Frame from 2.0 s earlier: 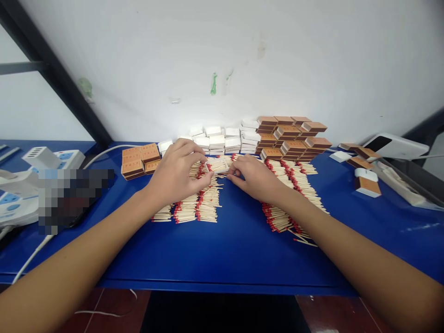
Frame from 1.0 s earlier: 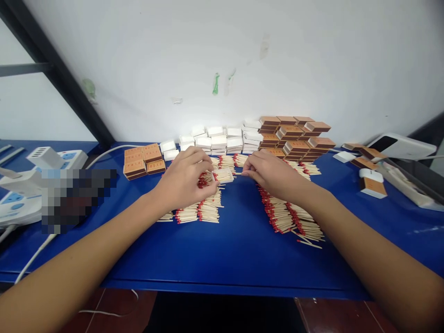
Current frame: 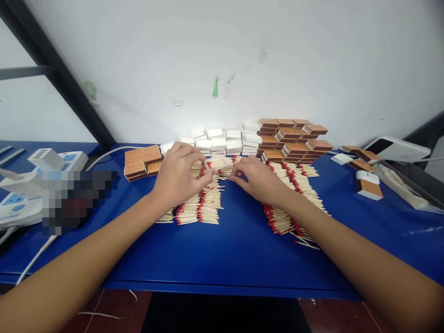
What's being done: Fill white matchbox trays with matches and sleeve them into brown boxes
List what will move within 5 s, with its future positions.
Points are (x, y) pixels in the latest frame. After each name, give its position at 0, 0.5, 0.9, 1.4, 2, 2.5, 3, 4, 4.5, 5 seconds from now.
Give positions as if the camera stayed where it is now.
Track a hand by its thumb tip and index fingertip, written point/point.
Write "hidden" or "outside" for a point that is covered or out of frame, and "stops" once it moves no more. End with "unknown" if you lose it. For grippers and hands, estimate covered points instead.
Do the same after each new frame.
white matchbox tray: (218, 165) (221, 170) (227, 181) (221, 168) (219, 165) (222, 176) (223, 178) (228, 181) (217, 165) (217, 163)
left hand: (211, 168)/(208, 163) (214, 173)/(211, 168) (221, 185)/(221, 179) (215, 172)/(213, 166) (212, 169)/(209, 163) (217, 182)/(215, 176) (216, 182)/(216, 177) (223, 185)/(222, 180) (212, 169)/(209, 164) (212, 169)/(209, 163)
right hand: (232, 177)/(233, 180) (236, 174)/(239, 178) (234, 171)/(238, 177) (237, 168)/(236, 172) (234, 175)/(237, 178) (243, 173)/(244, 176) (243, 173)/(246, 178) (232, 180)/(235, 183) (239, 172)/(239, 173) (233, 174)/(237, 180)

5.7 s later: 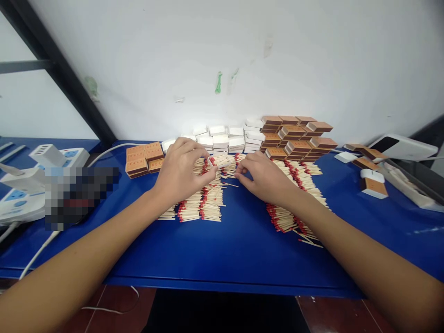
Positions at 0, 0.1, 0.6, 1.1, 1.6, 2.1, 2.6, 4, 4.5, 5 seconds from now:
white matchbox tray: (220, 160) (220, 160) (220, 162) (226, 172) (229, 172) (221, 161) (221, 160) (222, 163) (220, 162) (222, 167)
left hand: (214, 165)/(210, 160) (213, 165)/(210, 160) (214, 167)/(211, 162) (221, 178)/(219, 171) (222, 177)/(221, 171) (215, 166)/(211, 161) (215, 167)/(212, 162) (216, 169)/(213, 162) (215, 166)/(211, 160) (217, 173)/(214, 169)
right hand: (239, 173)/(240, 178) (240, 173)/(241, 178) (232, 184)/(236, 187) (244, 166)/(249, 171) (241, 166)/(242, 171) (235, 176)/(238, 180) (236, 175)/(241, 180) (238, 167)/(239, 171) (232, 173)/(233, 176) (241, 162)/(243, 166)

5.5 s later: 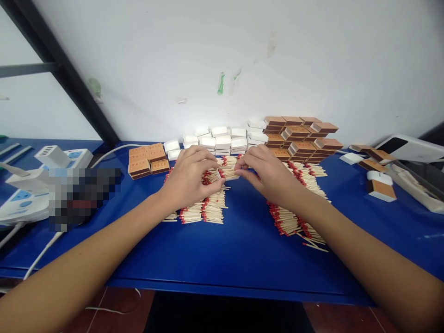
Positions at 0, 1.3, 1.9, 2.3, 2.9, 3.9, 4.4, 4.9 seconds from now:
white matchbox tray: (230, 173) (222, 162) (223, 162) (222, 163) (232, 177) (239, 194) stops
left hand: (223, 178)/(221, 172) (216, 167)/(212, 163) (216, 168)/(213, 163) (217, 169)/(213, 164) (225, 182)/(224, 173) (233, 199)/(231, 190) (233, 202)/(232, 195) (233, 202)/(232, 195)
right hand: (237, 169)/(237, 174) (242, 172)/(246, 178) (238, 175)/(236, 177) (240, 173)/(243, 177) (234, 177)/(236, 181) (239, 185)/(242, 184) (236, 192)/(240, 191) (236, 194)/(239, 191)

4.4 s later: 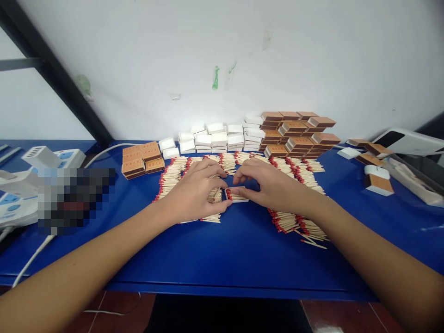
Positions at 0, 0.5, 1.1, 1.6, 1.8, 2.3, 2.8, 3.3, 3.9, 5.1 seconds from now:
white matchbox tray: (237, 194) (237, 194) (237, 194) (236, 193) (235, 194) (231, 187) (230, 182) (222, 168) (224, 171) (225, 170)
brown matchbox sleeve: (323, 121) (323, 121) (323, 121) (323, 121) (323, 121) (321, 122) (320, 122) (243, 192) (249, 172) (247, 168)
left hand: (231, 201)/(230, 193) (231, 200)/(229, 193) (230, 200)/(228, 193) (231, 202)/(230, 191) (230, 200)/(228, 193) (226, 193)/(224, 186) (225, 190)/(223, 182) (217, 175)/(213, 169) (218, 179)/(215, 170) (218, 178)/(219, 168)
right hand: (233, 190)/(237, 189) (233, 193)/(236, 189) (234, 189)/(239, 189) (238, 178)/(242, 182) (262, 154)/(268, 160) (293, 149)/(302, 138) (299, 138)/(297, 141) (244, 196)/(244, 191) (247, 183)/(255, 173) (244, 177)/(246, 166)

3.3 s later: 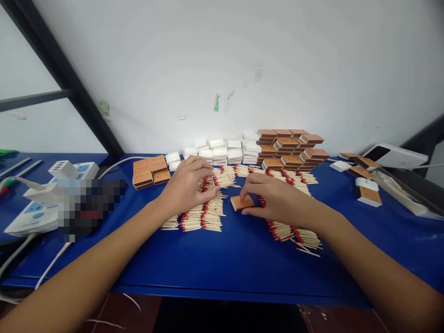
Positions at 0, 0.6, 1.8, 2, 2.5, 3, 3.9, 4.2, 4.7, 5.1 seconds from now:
white matchbox tray: (223, 180) (225, 183) (226, 183) (227, 184) (230, 184) (231, 196) hidden hidden hidden hidden
brown matchbox sleeve: (242, 203) (247, 184) (245, 181) (245, 184) (244, 181) (237, 194) (151, 166) (160, 167) (161, 170) hidden
left hand: (219, 187)/(216, 181) (220, 190)/(217, 182) (220, 189)/(220, 181) (220, 191)/(222, 181) (227, 193)/(226, 179) (234, 205)/(231, 186) (155, 178)/(152, 171) (169, 179)/(172, 163) (166, 180)/(169, 175) (171, 174)/(170, 175)
right hand: (244, 206)/(244, 202) (246, 194)/(254, 185) (243, 189)/(245, 178) (243, 193)/(244, 181) (242, 174)/(232, 168) (239, 183)/(222, 176) (246, 172)/(240, 166) (245, 175)/(238, 171) (244, 176)/(239, 179) (245, 176)/(240, 182)

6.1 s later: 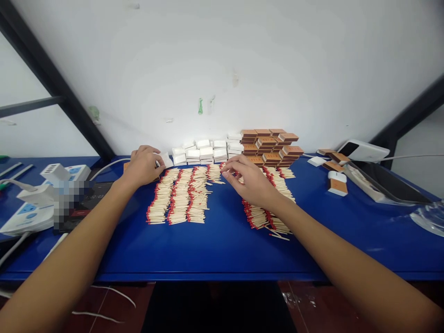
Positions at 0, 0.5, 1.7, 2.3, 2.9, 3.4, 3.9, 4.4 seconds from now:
white matchbox tray: (164, 160) (207, 171) (219, 200) (221, 201) (221, 203) (219, 199) (218, 197) (218, 196)
left hand: (164, 166)/(162, 169) (202, 176)/(201, 177) (216, 207)/(212, 199) (218, 209)/(213, 201) (217, 210)/(211, 204) (215, 206)/(210, 200) (214, 203)/(209, 198) (214, 203)/(209, 197)
right hand: (225, 173)/(222, 176) (222, 182)/(225, 185) (229, 189)/(236, 194) (226, 200)/(228, 202) (222, 186)/(225, 189) (218, 180)/(219, 183) (221, 179)/(223, 183) (223, 181)/(226, 185)

